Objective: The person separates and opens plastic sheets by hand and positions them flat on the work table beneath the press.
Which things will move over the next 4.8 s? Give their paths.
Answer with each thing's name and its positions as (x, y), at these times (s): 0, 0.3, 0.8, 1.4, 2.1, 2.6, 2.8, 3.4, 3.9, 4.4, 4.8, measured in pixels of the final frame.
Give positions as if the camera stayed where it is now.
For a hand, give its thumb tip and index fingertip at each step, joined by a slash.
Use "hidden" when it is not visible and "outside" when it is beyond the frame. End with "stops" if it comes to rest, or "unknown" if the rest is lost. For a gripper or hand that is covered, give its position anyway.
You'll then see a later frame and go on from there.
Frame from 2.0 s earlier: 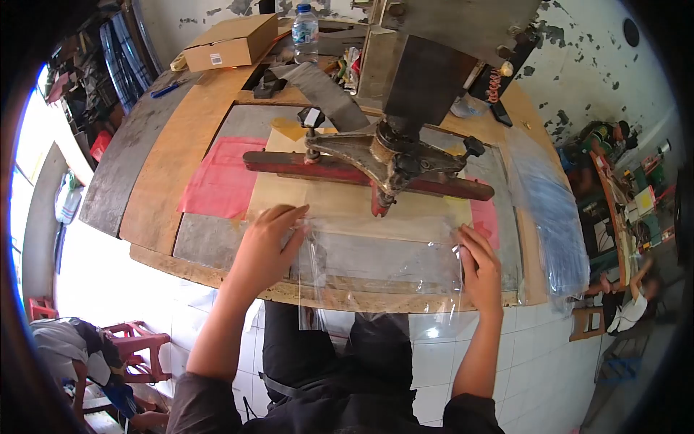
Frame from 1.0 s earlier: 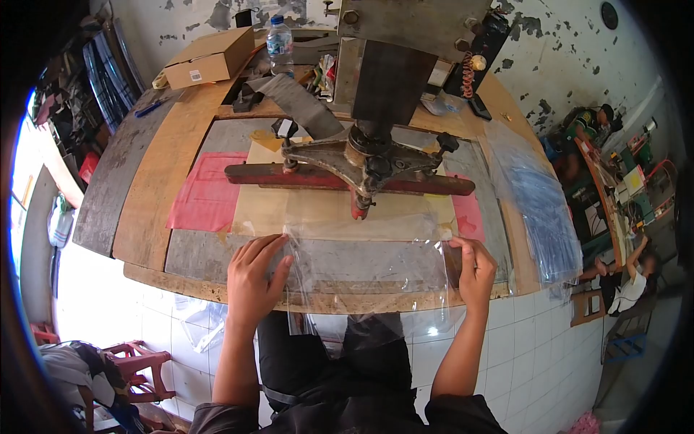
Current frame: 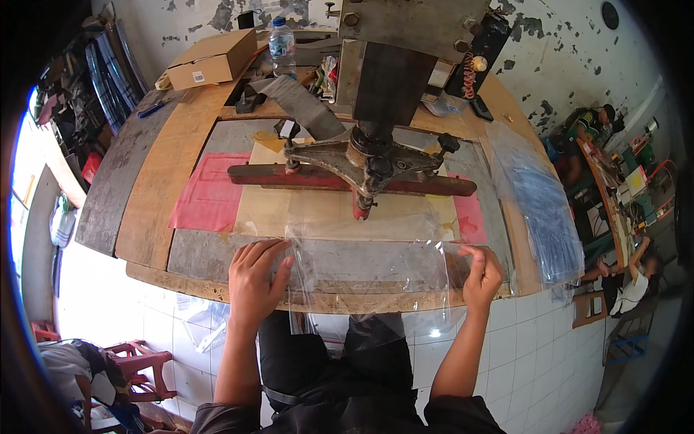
clear plastic sheet: (369, 272) (369, 273) (369, 272) (369, 272) (367, 272) (369, 274) (367, 273) (365, 270) (358, 288) (365, 285) (365, 289)
right hand: (478, 251)/(465, 249) (478, 250)/(466, 250) (478, 250)/(466, 250) (479, 251)/(466, 251) (480, 250)/(466, 250) (476, 247)/(464, 246) (462, 241)/(457, 235) (438, 221)/(436, 209) (448, 267)/(456, 238) (454, 269)/(460, 246) (453, 272)/(462, 245)

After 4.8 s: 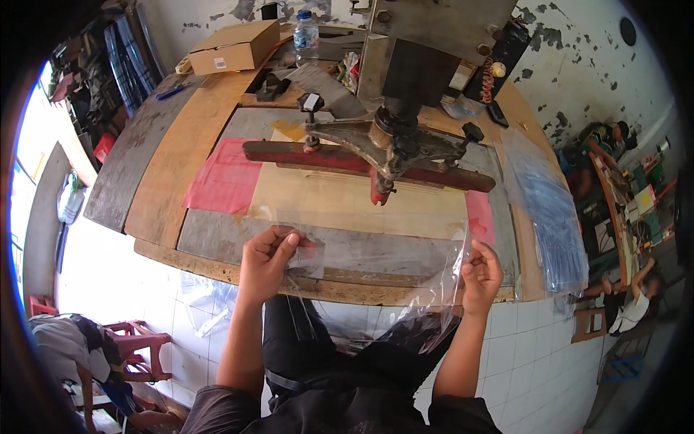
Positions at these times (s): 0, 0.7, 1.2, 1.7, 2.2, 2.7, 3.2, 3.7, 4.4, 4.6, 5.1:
clear plastic sheet: (376, 277) (374, 298) (373, 298) (373, 298) (375, 298) (388, 316) (397, 331) (402, 318) (403, 311) (400, 307) (373, 292)
left hand: (295, 235)/(302, 239) (320, 269)/(321, 263) (321, 271)/(320, 265) (320, 272)/(320, 267) (316, 267)/(316, 257) (341, 264)/(318, 240) (363, 267)/(351, 217) (336, 246)/(339, 235) (341, 252)/(344, 226) (338, 246)/(342, 221) (297, 225)/(291, 211)
right hand: (463, 267)/(473, 241) (436, 280)/(442, 274) (434, 283)/(447, 277) (433, 284)/(447, 279) (440, 272)/(449, 269) (471, 285)/(478, 284) (492, 282)/(495, 283) (499, 276)/(500, 277) (492, 270)/(492, 270) (488, 264)/(484, 264) (459, 263)/(463, 239)

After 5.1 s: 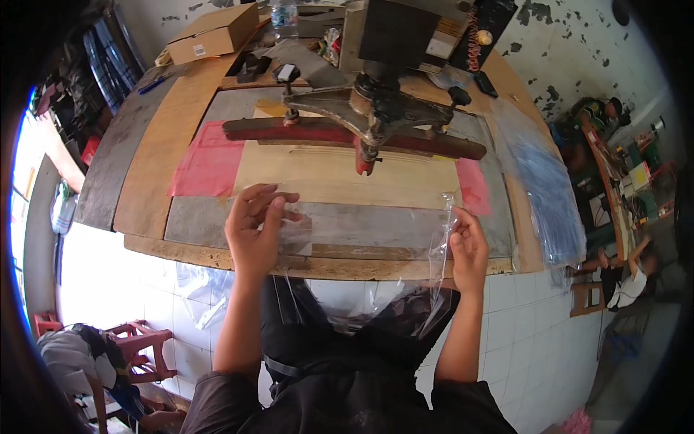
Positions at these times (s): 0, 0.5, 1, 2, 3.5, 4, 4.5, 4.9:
clear plastic sheet: (363, 266) (366, 276) (365, 291) (365, 295) (369, 295) (372, 306) (368, 312) (376, 305)
left hand: (280, 200)/(273, 187) (288, 254)/(283, 243) (267, 311)/(272, 257) (270, 288)/(280, 282) (285, 282)/(274, 242) (363, 317)/(356, 301) (317, 307)/(303, 291) (307, 299)/(297, 292)
right hand: (452, 232)/(455, 207) (455, 272)/(464, 225) (450, 297)/(459, 260) (472, 264)/(458, 262) (478, 244)/(466, 238) (363, 339)/(374, 265) (425, 288)/(425, 279) (449, 263)/(448, 253)

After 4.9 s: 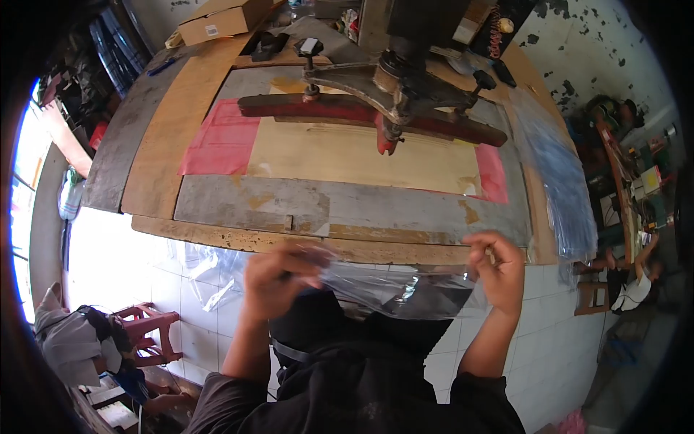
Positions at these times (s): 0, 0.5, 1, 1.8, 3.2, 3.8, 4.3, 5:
clear plastic sheet: (396, 290) (350, 277) (361, 275) (394, 297) (411, 305) (410, 304) (409, 303) (390, 295)
left hand: (324, 282)/(313, 274) (243, 245)/(242, 244) (229, 239)/(242, 228) (298, 266)/(301, 250) (350, 286)/(351, 275) (377, 330)/(386, 282) (377, 325)/(377, 291) (351, 295)/(341, 290)
right hand: (471, 249)/(469, 239) (427, 331)/(432, 285) (453, 302)/(480, 300) (402, 310)/(361, 275) (429, 336)/(397, 283) (407, 327)/(381, 281) (431, 323)/(399, 273) (425, 306)/(399, 272)

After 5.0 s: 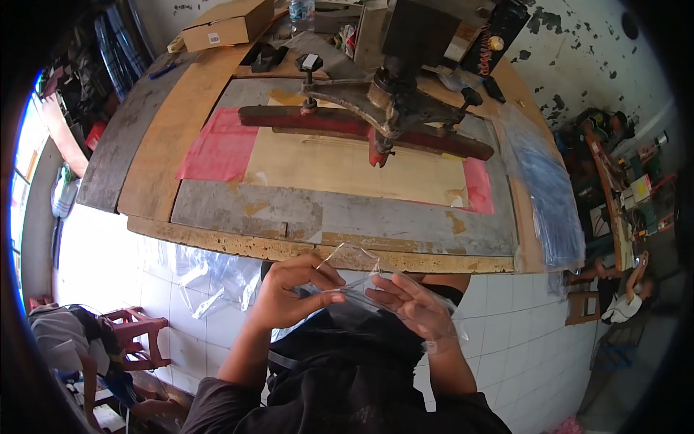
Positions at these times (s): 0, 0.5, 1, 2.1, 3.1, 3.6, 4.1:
clear plastic sheet: (380, 298) (367, 294) (362, 275) (390, 315) (399, 316) (391, 322) (382, 310)
left hand: (342, 298)/(333, 293) (310, 280)/(301, 276) (318, 278)/(317, 257) (359, 301)/(369, 294) (377, 295)/(379, 286) (373, 306)/(369, 294) (365, 293)/(358, 283)
right hand: (413, 310)/(388, 277) (493, 293)/(458, 263) (493, 395)/(474, 375) (404, 295)/(406, 287) (395, 300)/(392, 286) (397, 311)/(395, 296) (388, 305)/(383, 274)

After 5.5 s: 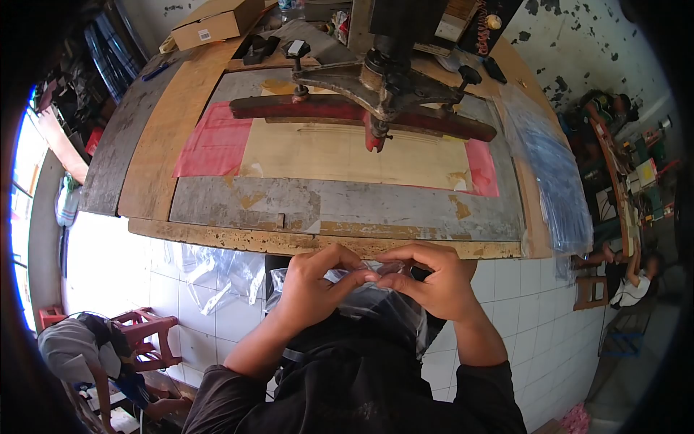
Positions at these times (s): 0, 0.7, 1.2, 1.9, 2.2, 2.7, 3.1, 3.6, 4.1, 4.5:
clear plastic sheet: (380, 304) (400, 280) (387, 242) (380, 239) (376, 239) stops
left hand: (371, 280)/(357, 260) (340, 277)/(336, 264) (312, 209)/(312, 181) (303, 192)/(289, 204) (301, 186)/(291, 181) (301, 192)/(293, 195) stops
right hand: (380, 285)/(380, 262) (471, 221)/(468, 219) (477, 188)/(472, 188) (470, 193)/(467, 191) (468, 194)/(465, 178) (456, 196)/(461, 175) stops

